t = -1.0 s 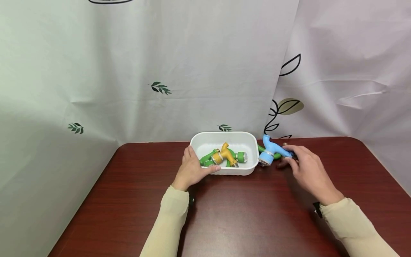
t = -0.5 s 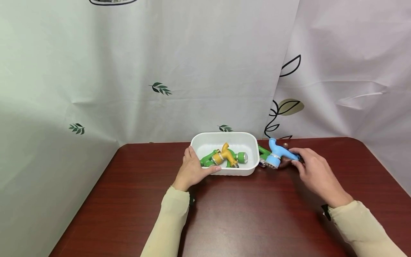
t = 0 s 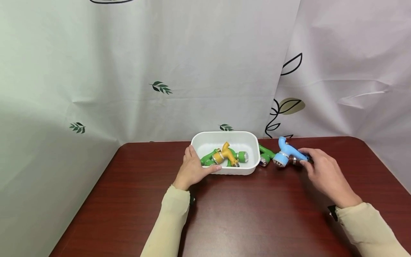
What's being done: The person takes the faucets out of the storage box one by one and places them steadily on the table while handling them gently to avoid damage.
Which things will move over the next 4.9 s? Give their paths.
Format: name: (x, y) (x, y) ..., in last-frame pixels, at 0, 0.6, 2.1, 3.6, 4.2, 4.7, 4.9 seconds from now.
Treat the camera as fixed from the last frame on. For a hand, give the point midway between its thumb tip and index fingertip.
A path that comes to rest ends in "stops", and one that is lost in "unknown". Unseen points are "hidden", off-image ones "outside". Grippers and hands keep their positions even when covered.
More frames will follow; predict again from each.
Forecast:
blue faucet: (286, 151) (297, 146) (308, 149) (308, 152) (304, 152) stops
right hand: (302, 157) (308, 155) (316, 160) (315, 168) (312, 162) (295, 153) (289, 151)

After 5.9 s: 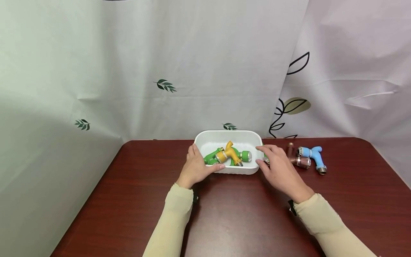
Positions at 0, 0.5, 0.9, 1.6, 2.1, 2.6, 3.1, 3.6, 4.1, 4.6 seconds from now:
right hand: (256, 155) (240, 160) (232, 162) (227, 167) (230, 165) (235, 160) stops

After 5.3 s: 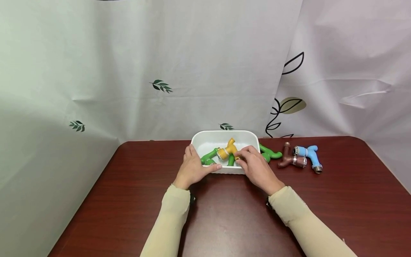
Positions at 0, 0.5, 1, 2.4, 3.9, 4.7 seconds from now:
yellow faucet: (230, 149) (232, 148) (235, 147) (253, 147) (273, 159) (275, 171)
right hand: (233, 160) (234, 160) (237, 160) (257, 165) (282, 182) (284, 191)

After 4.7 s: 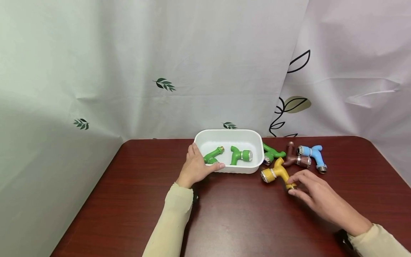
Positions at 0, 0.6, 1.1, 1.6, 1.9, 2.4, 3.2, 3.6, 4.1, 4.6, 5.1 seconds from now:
yellow faucet: (279, 171) (275, 172) (274, 174) (274, 173) (275, 174) (272, 176) stops
right hand: (288, 192) (287, 191) (288, 190) (288, 188) (288, 191) (289, 190) (278, 175) (265, 168) (252, 160) (244, 158) (241, 159)

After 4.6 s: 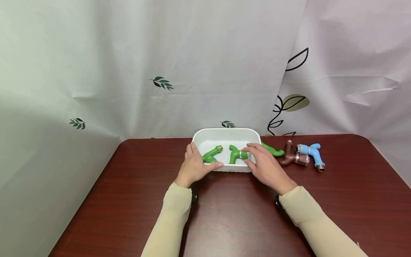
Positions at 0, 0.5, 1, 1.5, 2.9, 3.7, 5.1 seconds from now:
green faucet: (236, 153) (236, 153) (236, 153) (237, 152) (236, 149) (239, 146) (246, 138)
right hand: (242, 157) (240, 158) (243, 162) (246, 164) (238, 158) (240, 154) (250, 143)

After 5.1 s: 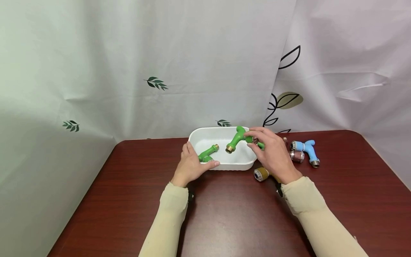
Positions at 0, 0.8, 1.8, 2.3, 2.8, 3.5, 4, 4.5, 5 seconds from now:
green faucet: (241, 136) (247, 137) (263, 147) (274, 154) (285, 154) (292, 157) (293, 161) (296, 170) (298, 175)
right hand: (245, 141) (254, 141) (271, 151) (283, 156) (294, 154) (301, 155) (303, 158) (303, 164) (303, 169)

